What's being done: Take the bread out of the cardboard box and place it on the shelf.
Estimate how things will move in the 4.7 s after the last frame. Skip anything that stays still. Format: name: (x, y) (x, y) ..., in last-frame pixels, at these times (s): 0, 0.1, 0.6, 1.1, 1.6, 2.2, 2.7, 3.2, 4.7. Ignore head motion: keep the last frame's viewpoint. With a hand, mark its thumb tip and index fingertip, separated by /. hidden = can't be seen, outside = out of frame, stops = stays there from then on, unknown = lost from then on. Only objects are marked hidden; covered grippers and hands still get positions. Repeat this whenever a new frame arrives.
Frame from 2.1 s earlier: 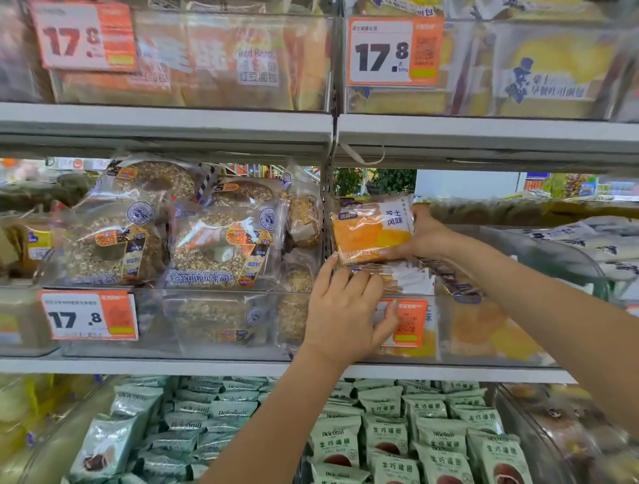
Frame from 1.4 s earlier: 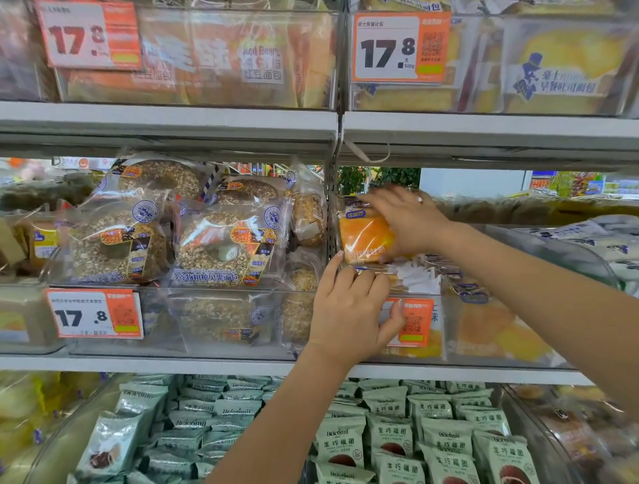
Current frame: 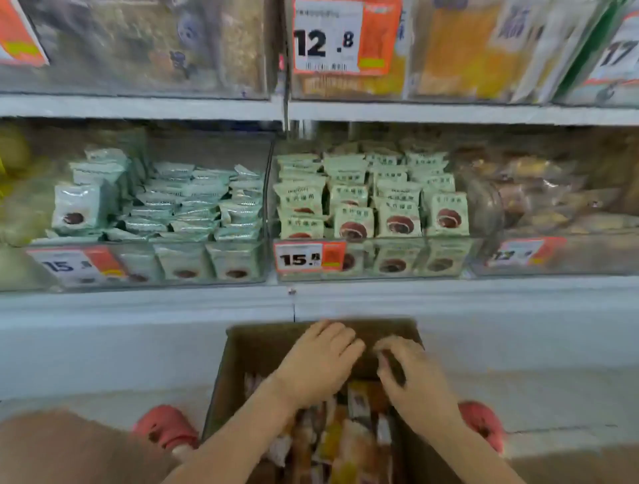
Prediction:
orange cheese toast packet: hidden hidden (381, 433) (329, 398) (313, 410) (332, 427) (335, 293) outside hidden
left hand: (352, 361)/(358, 346) (328, 388)/(338, 369) (288, 444)/(290, 417) (308, 389)/(333, 411) (310, 410)/(315, 403) (337, 406)/(340, 397) (331, 281)/(331, 261) (349, 2)/outside (323, 339)/(332, 320)
right hand: (377, 356)/(367, 350) (372, 396)/(364, 384) (366, 454)/(389, 405) (338, 422)/(333, 383) (366, 404)/(359, 401) (356, 349)/(351, 353) (376, 297)/(376, 295) outside (366, 347)/(370, 339)

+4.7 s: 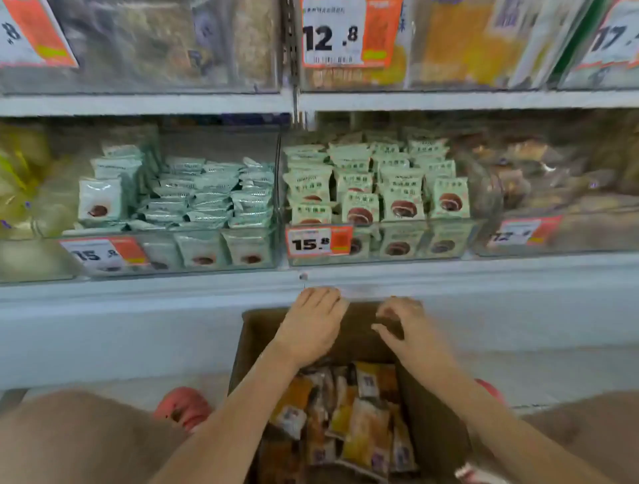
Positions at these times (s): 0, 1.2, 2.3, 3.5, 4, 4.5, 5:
orange cheese toast packet: (292, 404) (306, 396) (339, 392) (407, 125) outside outside outside
left hand: (334, 318)/(342, 301) (314, 422)/(291, 402) (288, 347)/(302, 372) (299, 38)/(303, 98) outside/(332, 0) outside outside
right hand: (374, 324)/(378, 317) (306, 414)/(310, 408) (387, 362)/(373, 379) (426, 128)/(415, 118) outside outside outside

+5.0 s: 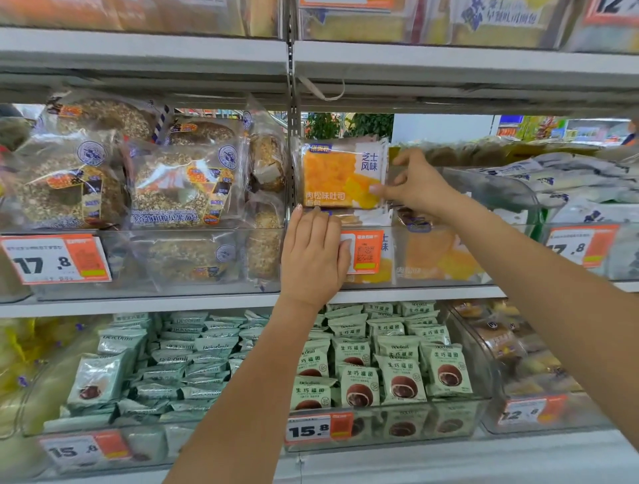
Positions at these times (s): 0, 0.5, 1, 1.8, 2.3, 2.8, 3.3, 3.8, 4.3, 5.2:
orange cheese toast packet: outside outside outside outside outside outside (424, 189) (345, 179) stops
left hand: (342, 231)/(329, 223) (365, 479)/(379, 452) outside outside outside outside/(341, 478) (340, 237)/(328, 232) (344, 217)/(335, 224) stops
right hand: (369, 187)/(393, 163) (397, 447)/(396, 447) outside outside outside outside (458, 178)/(466, 171) (364, 164)/(367, 152) (355, 166)/(364, 147) (361, 191)/(380, 188)

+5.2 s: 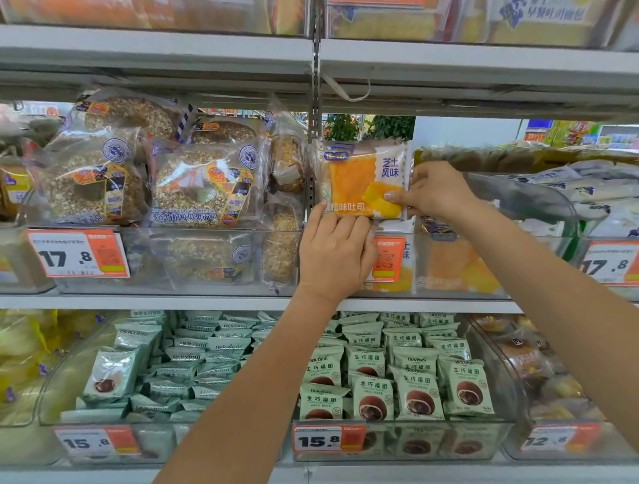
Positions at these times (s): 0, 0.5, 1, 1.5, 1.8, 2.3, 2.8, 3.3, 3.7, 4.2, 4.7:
orange cheese toast packet: hidden hidden hidden hidden hidden hidden hidden outside outside (354, 478) (387, 171)
left hand: (363, 221)/(355, 226) (364, 225)/(354, 218) (373, 230)/(357, 234) (368, 244)/(362, 213) (368, 408)/(374, 391) outside outside outside outside (337, 415)/(334, 397) (373, 166)/(332, 140)
right hand: (382, 195)/(403, 193) (397, 198)/(428, 173) (396, 191)/(406, 195) (409, 196)/(432, 178) (388, 421)/(394, 410) outside outside outside outside (361, 435)/(364, 391) (386, 174)/(402, 148)

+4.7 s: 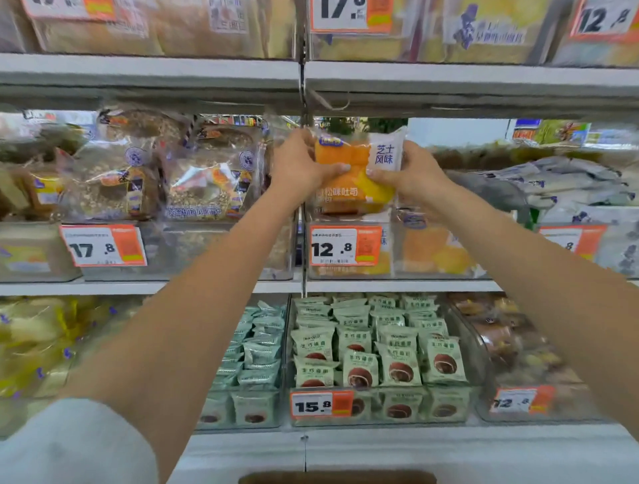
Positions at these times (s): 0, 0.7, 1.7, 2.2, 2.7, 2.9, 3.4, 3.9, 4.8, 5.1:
orange cheese toast packet: (357, 170) (354, 188) hidden hidden hidden hidden hidden (349, 207) hidden hidden
orange cheese toast packet: outside outside outside outside outside outside outside (338, 438) (360, 177) (352, 178)
left hand: (352, 165)/(318, 144) (339, 187)/(304, 146) outside outside outside outside outside (297, 393)/(313, 398) (337, 183)/(314, 163) (331, 190)/(307, 164)
right hand: (363, 172)/(378, 150) (372, 184)/(407, 167) outside outside outside outside outside (371, 421)/(374, 385) (384, 175)/(399, 160) (375, 179)/(392, 165)

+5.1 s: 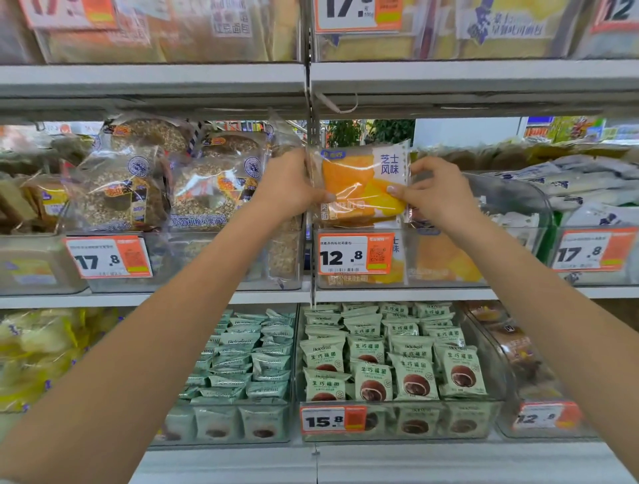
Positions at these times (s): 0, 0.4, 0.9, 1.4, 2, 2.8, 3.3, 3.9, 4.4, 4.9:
orange cheese toast packet: outside outside outside outside outside outside outside outside (454, 358) (488, 142)
left hand: (340, 197)/(313, 170) (345, 220)/(323, 183) (338, 198)/(311, 174) (373, 407)/(371, 396) outside outside outside outside (368, 317)/(377, 329) (414, 218)/(416, 185)
right hand: (385, 185)/(404, 169) (395, 207)/(416, 201) (399, 200)/(410, 196) (387, 448)/(380, 442) outside outside outside outside (479, 370)/(485, 345) (493, 136)/(511, 119)

